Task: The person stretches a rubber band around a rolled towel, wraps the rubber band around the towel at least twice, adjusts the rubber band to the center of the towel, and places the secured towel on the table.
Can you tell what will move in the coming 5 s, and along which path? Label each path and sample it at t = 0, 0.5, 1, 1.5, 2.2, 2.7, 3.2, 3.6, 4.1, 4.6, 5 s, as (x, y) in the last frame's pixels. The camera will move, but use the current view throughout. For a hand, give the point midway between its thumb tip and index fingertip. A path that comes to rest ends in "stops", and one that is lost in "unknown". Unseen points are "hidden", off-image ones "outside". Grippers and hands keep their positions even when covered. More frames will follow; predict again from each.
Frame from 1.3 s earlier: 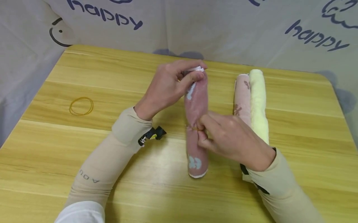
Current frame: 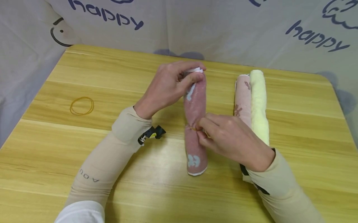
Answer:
dark pink rolled towel: (195, 121) (195, 122) (195, 121) (193, 119) (184, 119) (165, 113) (153, 106) (148, 102) (149, 101) (152, 100) (154, 99)
yellow rubber band: (192, 128) (192, 128) (194, 129) (192, 128) (188, 117) (174, 110) (163, 104) (156, 101) (156, 99) (158, 98) (158, 97)
left hand: (201, 75) (201, 75) (200, 73) (197, 67) (181, 65) (175, 73) (165, 74) (159, 73) (159, 77) stops
right hand: (199, 130) (199, 129) (203, 120) (188, 116) (185, 105) (172, 97) (161, 95) (154, 94) stops

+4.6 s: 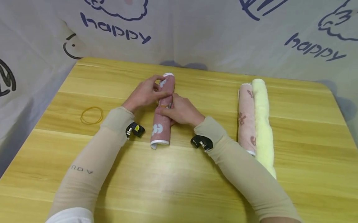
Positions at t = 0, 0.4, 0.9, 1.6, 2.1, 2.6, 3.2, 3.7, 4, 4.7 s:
dark pink rolled towel: (163, 109) (165, 107) (165, 107) (167, 111) (175, 117) stops
left hand: (167, 86) (167, 86) (167, 86) (164, 83) (171, 85) (185, 90) (183, 96) (168, 95) (154, 95) (124, 96)
right hand: (160, 104) (161, 104) (160, 106) (179, 97) (199, 98) (217, 95) (234, 92) (238, 96) (239, 100) (239, 102)

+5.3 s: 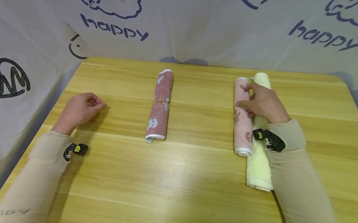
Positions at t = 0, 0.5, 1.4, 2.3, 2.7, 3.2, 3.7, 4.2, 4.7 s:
light pink rolled towel: (243, 116) (235, 117) (225, 117) (222, 115) (220, 115) (220, 120) (238, 113) hidden (244, 104)
yellow rubber band: (101, 107) (98, 110) (96, 110) (88, 107) (85, 104) (84, 97) (95, 93) (122, 91) (138, 87)
left hand: (107, 106) (106, 115) (100, 111) (91, 102) (87, 98) (78, 89) (94, 85) (119, 82) (134, 76)
right hand: (236, 98) (236, 101) (227, 107) (225, 99) (218, 95) (217, 92) (217, 92) (221, 88) (219, 88)

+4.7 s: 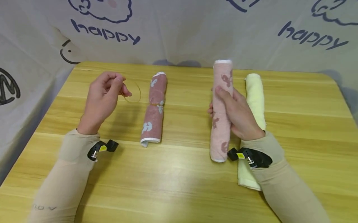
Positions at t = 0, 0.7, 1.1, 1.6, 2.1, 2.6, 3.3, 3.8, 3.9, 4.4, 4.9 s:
light pink rolled towel: (221, 111) (218, 118) (215, 121) (210, 126) (205, 131) (205, 131) (212, 123) (213, 122) (213, 122) (214, 122) (218, 120)
yellow rubber band: (131, 91) (158, 82) (171, 83) (184, 85) (182, 91) (195, 86) (209, 92) (211, 92) (211, 93) (209, 95) (211, 98)
left hand: (126, 80) (152, 74) (167, 77) (179, 75) (183, 79) (188, 82) (195, 91) (195, 92) (196, 92) (195, 94) (193, 103)
right hand: (211, 89) (207, 93) (205, 93) (198, 100) (191, 107) (190, 107) (199, 103) (199, 104) (201, 105) (207, 104) (212, 97)

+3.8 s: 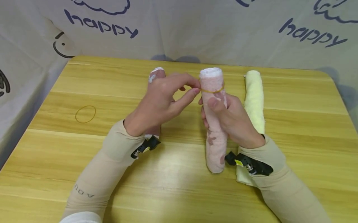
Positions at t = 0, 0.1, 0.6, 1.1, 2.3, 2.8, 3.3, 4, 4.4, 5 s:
light pink rolled towel: (215, 121) (215, 121) (216, 121) (220, 119) (224, 117) (226, 116) (226, 115) (213, 120) (212, 119) (219, 112)
yellow rubber band: (213, 90) (213, 91) (211, 94) (213, 97) (212, 99) (211, 102) (203, 110) (189, 106) (191, 93) (198, 93)
left hand: (197, 90) (197, 90) (197, 92) (195, 102) (193, 114) (183, 129) (192, 127) (196, 102) (195, 80) (201, 80)
right hand: (201, 103) (203, 104) (209, 102) (214, 96) (220, 95) (222, 93) (222, 92) (209, 108) (210, 107) (218, 97)

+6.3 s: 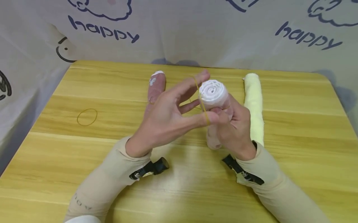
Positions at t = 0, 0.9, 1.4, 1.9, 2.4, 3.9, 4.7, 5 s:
light pink rolled towel: (215, 111) (205, 115) (207, 115) (212, 119) (213, 124) (207, 127) (205, 125) (202, 126)
yellow rubber band: (201, 102) (206, 109) (210, 110) (218, 108) (217, 107) (203, 110) (196, 103) (192, 104)
left hand: (210, 98) (207, 113) (204, 109) (208, 102) (208, 101) (199, 99) (194, 93) (194, 93)
right hand: (208, 104) (195, 116) (202, 119) (203, 107) (204, 108) (195, 112) (203, 104) (199, 105)

